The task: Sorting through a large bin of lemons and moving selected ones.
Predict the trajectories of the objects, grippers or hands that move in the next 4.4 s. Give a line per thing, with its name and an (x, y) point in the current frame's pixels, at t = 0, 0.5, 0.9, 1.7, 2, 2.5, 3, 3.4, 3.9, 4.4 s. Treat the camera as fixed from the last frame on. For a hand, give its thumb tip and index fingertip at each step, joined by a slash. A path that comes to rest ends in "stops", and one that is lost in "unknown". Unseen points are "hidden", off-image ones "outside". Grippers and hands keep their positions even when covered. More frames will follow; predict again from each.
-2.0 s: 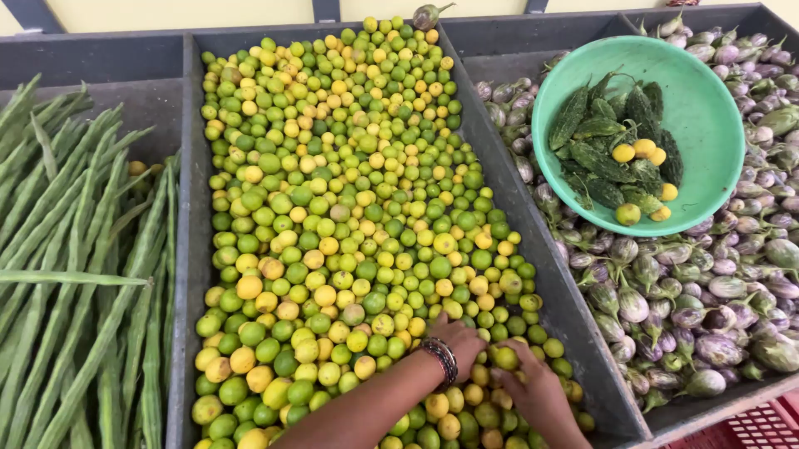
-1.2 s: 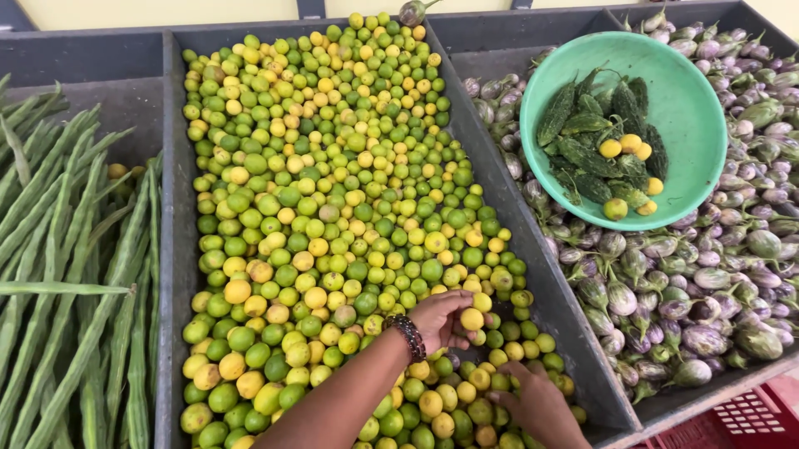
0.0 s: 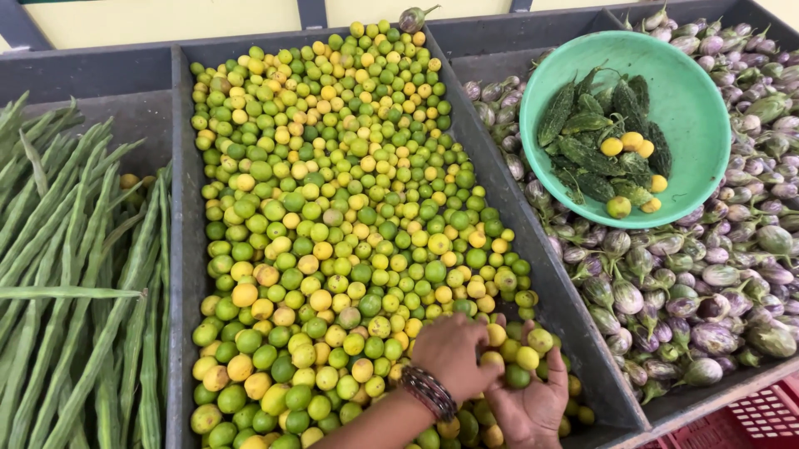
handful of lemons: (519, 354) (529, 352) (517, 375) hidden hidden hidden hidden hidden hidden hidden
handful of lemons: hidden hidden hidden hidden hidden hidden (512, 351) (513, 345) (511, 333) (507, 317)
handful of small lemons: hidden hidden hidden hidden hidden hidden hidden hidden (490, 319) (441, 298)
left hand: (502, 352)/(486, 339) (499, 374)/(495, 344) (511, 385)/(521, 350) (485, 351)/(482, 331) (464, 349)/(468, 340) (491, 334)/(495, 322) (478, 347)/(489, 336) (488, 344)/(496, 323) (499, 328)/(500, 303) (435, 276)/(459, 269)

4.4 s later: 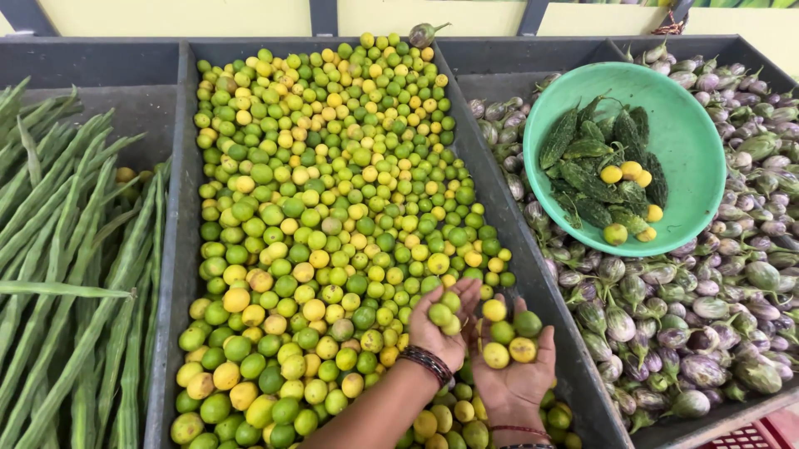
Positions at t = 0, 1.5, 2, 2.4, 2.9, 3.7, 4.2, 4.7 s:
handful of lemons: (509, 334) hidden hidden outside hidden hidden hidden hidden
left hand: (440, 289)/(464, 283) (508, 347)/(507, 341) (565, 405)/(545, 343) (459, 326)/(450, 303) (495, 370)/(499, 365) (491, 362)/(490, 363) (508, 387)/(519, 378) (493, 335)/(502, 336)
right hand: (550, 328)/(519, 301) (539, 363)/(507, 330) (547, 429)/(523, 396) outside/(658, 438) unknown

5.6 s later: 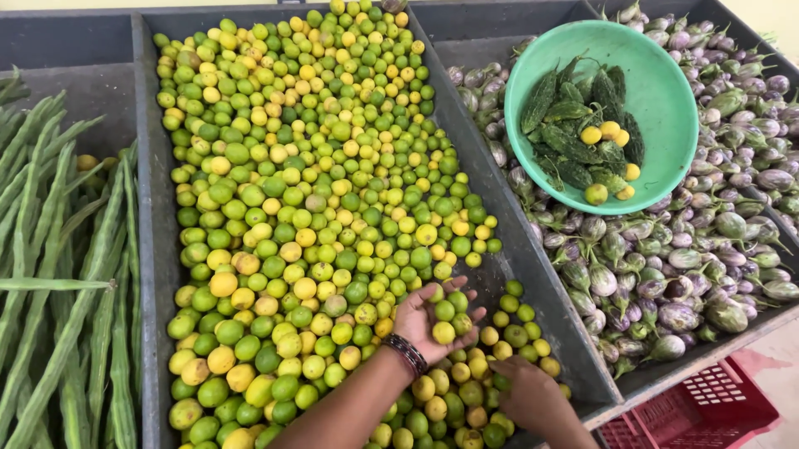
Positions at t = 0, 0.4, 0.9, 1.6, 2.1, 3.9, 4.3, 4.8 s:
handful of lemons: (451, 316) (437, 316) (430, 314) (429, 314) (430, 316) hidden hidden hidden
left hand: (433, 285)/(459, 281) (434, 298)/(451, 285) (413, 277)/(444, 287) (413, 283)/(445, 281) (415, 284)/(446, 283) unknown
right hand: (501, 389)/(495, 362) (531, 344)/(525, 333) (499, 324)/(506, 308) (532, 287)/(521, 298) (478, 313)/(498, 295) unknown

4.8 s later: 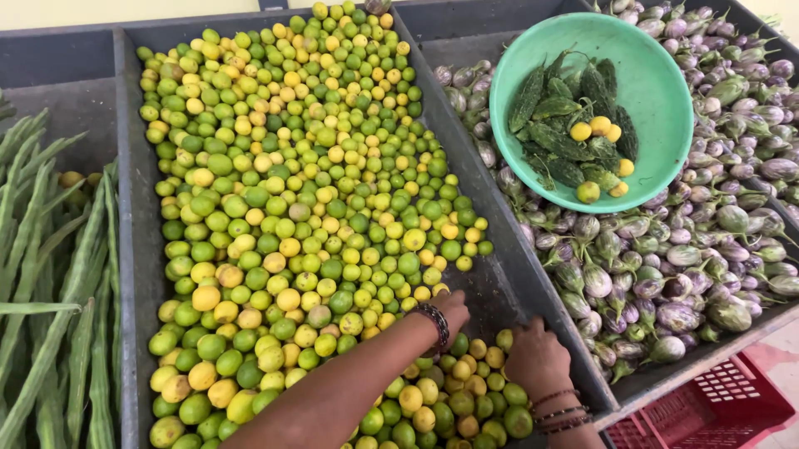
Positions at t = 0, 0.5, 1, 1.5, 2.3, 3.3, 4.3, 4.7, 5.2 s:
handful of lemons: hidden (467, 315) (491, 333) (518, 354) hidden (477, 356) hidden hidden hidden
yellow-green lemon: hidden hidden hidden hidden hidden hidden hidden (520, 339) (494, 340)
left hand: (442, 345)/(458, 331) (467, 331)/(478, 314) (481, 346)/(480, 339) (469, 361)/(469, 347) (459, 322)/(448, 296) (471, 314)/(492, 313) (519, 363)/(526, 343) (512, 338)/(529, 323) (481, 325)/(505, 326)
right hand: (519, 349)/(518, 332) (508, 349)/(510, 334) (513, 344)/(513, 335) (533, 344)/(524, 325) (493, 353)/(513, 346) (522, 345)/(492, 331) unknown

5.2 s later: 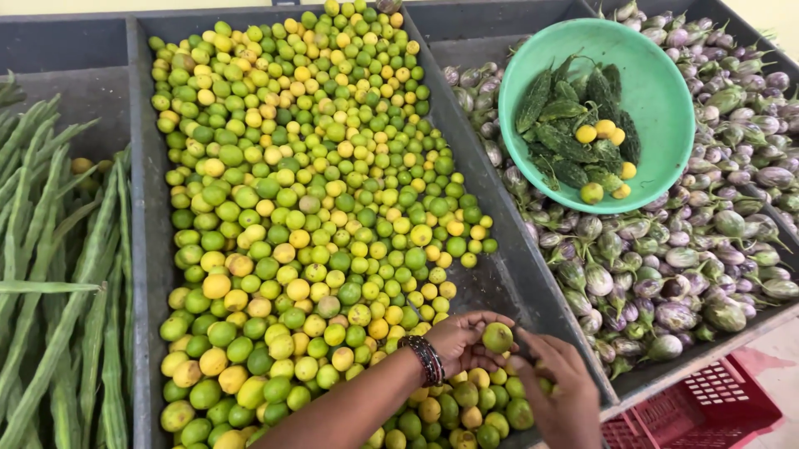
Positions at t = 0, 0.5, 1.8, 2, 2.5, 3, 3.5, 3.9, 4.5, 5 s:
yellow-green lemon: (497, 337) (505, 339) (474, 331) (467, 327) hidden hidden hidden hidden hidden hidden
left hand: (485, 321)/(508, 323) (490, 329)/(506, 325) (474, 349)/(476, 321) (473, 348)/(465, 316) (441, 285)/(415, 247) (454, 381)/(458, 380) (457, 445)/(485, 419) outside/(469, 420) (450, 447)/(458, 423) outside/(454, 429)
right hand: (523, 358)/(526, 336) (495, 348)/(508, 319) (490, 363)/(485, 359) (488, 363)/(489, 352) (542, 336)/(525, 342) (519, 358)/(508, 361) (502, 396)/(498, 386) (516, 351)/(530, 348) (499, 368)/(511, 344) (480, 364)/(489, 330)

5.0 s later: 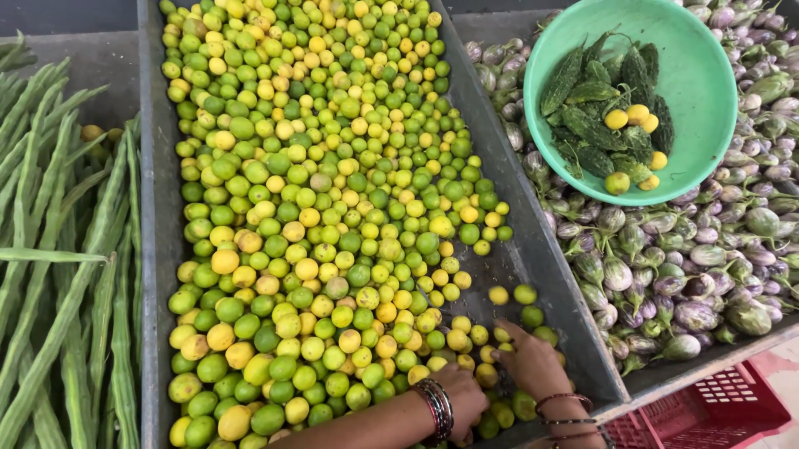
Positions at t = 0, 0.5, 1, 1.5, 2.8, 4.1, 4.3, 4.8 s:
handful of lemons: (516, 341) (507, 330) (535, 356) hidden hidden hidden hidden hidden
handful of lemons: hidden hidden hidden (484, 307) (481, 336) (440, 293) stops
left hand: (462, 442)/(463, 418) (476, 409)/(477, 389) (473, 332)/(470, 320) (474, 293)/(492, 293) (468, 299)/(495, 305) (431, 264)/(450, 266) (433, 265)/(453, 266) (439, 263)/(458, 266)
right hand: (492, 356)/(502, 321) (496, 351)/(500, 315) (560, 344)/(529, 330) (520, 359)/(527, 347) (560, 303)/(545, 291) (554, 338)/(525, 336) (554, 333)/(532, 341) (568, 362)/(576, 361)

